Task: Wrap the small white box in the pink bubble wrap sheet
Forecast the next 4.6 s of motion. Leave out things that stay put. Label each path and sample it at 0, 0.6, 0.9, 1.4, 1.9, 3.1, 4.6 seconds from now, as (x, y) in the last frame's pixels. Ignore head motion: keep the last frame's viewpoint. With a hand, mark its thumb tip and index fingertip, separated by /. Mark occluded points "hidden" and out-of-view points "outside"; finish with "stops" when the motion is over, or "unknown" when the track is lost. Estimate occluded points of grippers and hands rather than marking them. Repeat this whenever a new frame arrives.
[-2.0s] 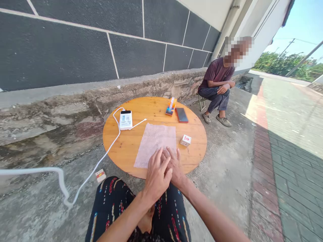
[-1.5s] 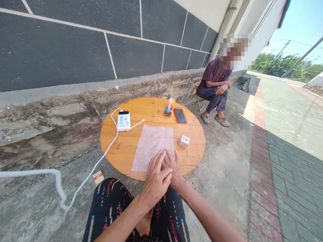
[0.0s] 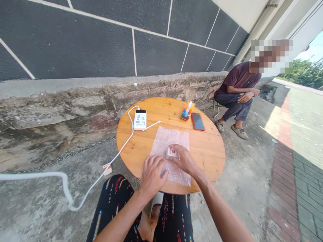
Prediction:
small white box with red print: (172, 152) (172, 152) (172, 153) (172, 153) (173, 153) (176, 152) (171, 161)
pink bubble wrap sheet: (170, 155) (170, 155) (170, 155) (170, 155) (171, 153) (175, 146) (171, 152)
left hand: (166, 170)/(168, 163) (166, 171)/(168, 164) (159, 169)/(166, 163) (166, 178)/(171, 171) (164, 171)/(168, 173) (172, 149)/(175, 150) (159, 158)/(161, 153)
right hand: (173, 157)/(169, 147) (174, 158)/(171, 148) (179, 186)/(176, 182) (182, 176)/(179, 179) (177, 157)/(175, 146) (190, 156)/(189, 149) (176, 166)/(170, 164)

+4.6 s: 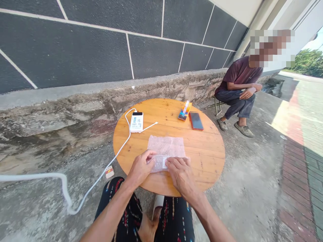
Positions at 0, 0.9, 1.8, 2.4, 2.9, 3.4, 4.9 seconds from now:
small white box with red print: (166, 163) (166, 164) (166, 164) (167, 164) (169, 164) (170, 164) (171, 167)
pink bubble wrap sheet: (166, 153) (166, 153) (170, 152) (173, 152) (172, 151) (175, 156) (176, 155)
left hand: (153, 160)/(156, 155) (154, 162)/(151, 161) (161, 159)/(162, 161) (165, 169)/(168, 164) (166, 167)/(171, 168) (165, 169)/(170, 171) (165, 169)/(171, 172)
right hand: (170, 167)/(164, 165) (170, 167)/(165, 165) (168, 166)/(163, 164) (171, 168)/(167, 158) (172, 167)/(168, 154) (193, 168)/(193, 165) (185, 162)/(183, 166)

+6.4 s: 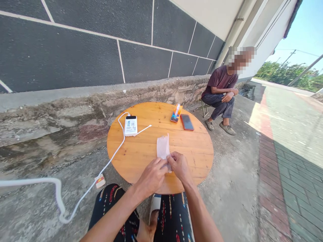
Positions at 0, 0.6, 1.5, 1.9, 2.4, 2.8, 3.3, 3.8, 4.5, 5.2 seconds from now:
small white box with red print: (168, 167) (163, 169) (163, 165) (163, 164) (162, 166) (162, 167) (163, 166) (162, 167) (161, 166) (163, 161)
pink bubble wrap sheet: (164, 152) (163, 152) (164, 154) (163, 155) (162, 155) (162, 155) (162, 153) (162, 156) (161, 159) (162, 156)
left hand: (163, 172)/(169, 175) (160, 171)/(165, 171) (166, 150)/(163, 154) (162, 152)/(159, 156) (160, 154)/(159, 156) (159, 153)/(159, 151) (156, 166)/(167, 158) (155, 167)/(166, 160) (154, 172)/(161, 157) (160, 162)/(163, 155)
right hand: (168, 156)/(168, 161) (168, 165)/(164, 163) (168, 169)/(164, 164) (167, 167)/(164, 165) (164, 173)/(162, 165) (166, 169)/(162, 165) (166, 170)/(161, 164) (169, 171)/(161, 164) (166, 168)/(160, 163) (163, 169)/(161, 159)

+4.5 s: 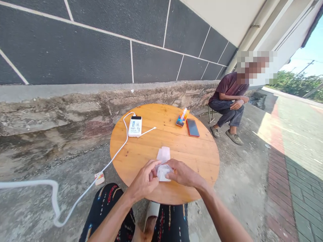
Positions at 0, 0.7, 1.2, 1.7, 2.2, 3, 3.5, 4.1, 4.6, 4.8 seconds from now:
small white box with red print: (164, 173) (167, 167) (166, 163) (167, 171) (167, 172) (167, 171) (166, 171) (167, 167) (167, 166) (166, 164)
left hand: (157, 178)/(165, 163) (163, 168)/(167, 161) (163, 163)/(164, 156) (160, 177)/(169, 163) (159, 178)/(169, 166) (159, 178)/(170, 166) (159, 178)/(169, 166) (163, 173)/(168, 164) (163, 164)/(163, 165) (163, 162)/(162, 165)
right hand: (169, 175)/(163, 169) (166, 176)/(164, 165) (166, 167)/(167, 162) (168, 179)/(167, 165) (171, 151)/(169, 149) (167, 151)/(167, 147) (170, 159)/(166, 160) (168, 159)/(165, 161) (170, 158)/(164, 160) (172, 156)/(168, 156)

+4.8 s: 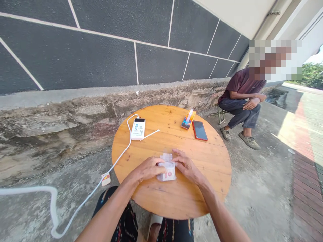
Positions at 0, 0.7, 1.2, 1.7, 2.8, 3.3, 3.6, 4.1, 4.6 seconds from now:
small white box with red print: (168, 172) (169, 177) (168, 177) (169, 174) (164, 179) stops
pink bubble wrap sheet: (167, 169) (168, 172) (168, 172) (168, 172) (165, 177) stops
left hand: (164, 170)/(163, 172) (166, 184)/(169, 175) (164, 185)/(169, 176) (165, 174)/(164, 176) (161, 178)/(163, 170) (162, 178)/(164, 172) stops
right hand: (175, 163)/(170, 163) (175, 163)/(170, 162) (174, 168)/(169, 174) (176, 169)/(169, 169) (176, 166)/(173, 169) (170, 167)/(169, 169) (169, 169)/(169, 173) (171, 159)/(171, 163) (170, 158)/(166, 156)

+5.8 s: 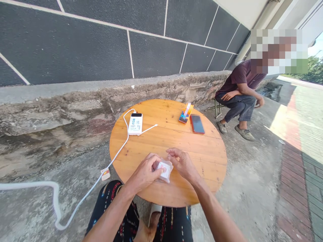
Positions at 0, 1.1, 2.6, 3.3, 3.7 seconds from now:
small white box with red print: (164, 171) (157, 167) (164, 167) (164, 166) (163, 161)
pink bubble wrap sheet: (164, 170) (156, 167) (163, 167) (164, 166) (163, 162)
left hand: (163, 169)/(163, 164) (160, 169)/(162, 160) (161, 173)/(161, 156) (159, 173)/(160, 153) (155, 172)/(154, 152)
right hand: (170, 157)/(167, 152) (168, 181)/(157, 166) (165, 173)/(169, 155) (166, 172)/(171, 152) (166, 172)/(173, 151)

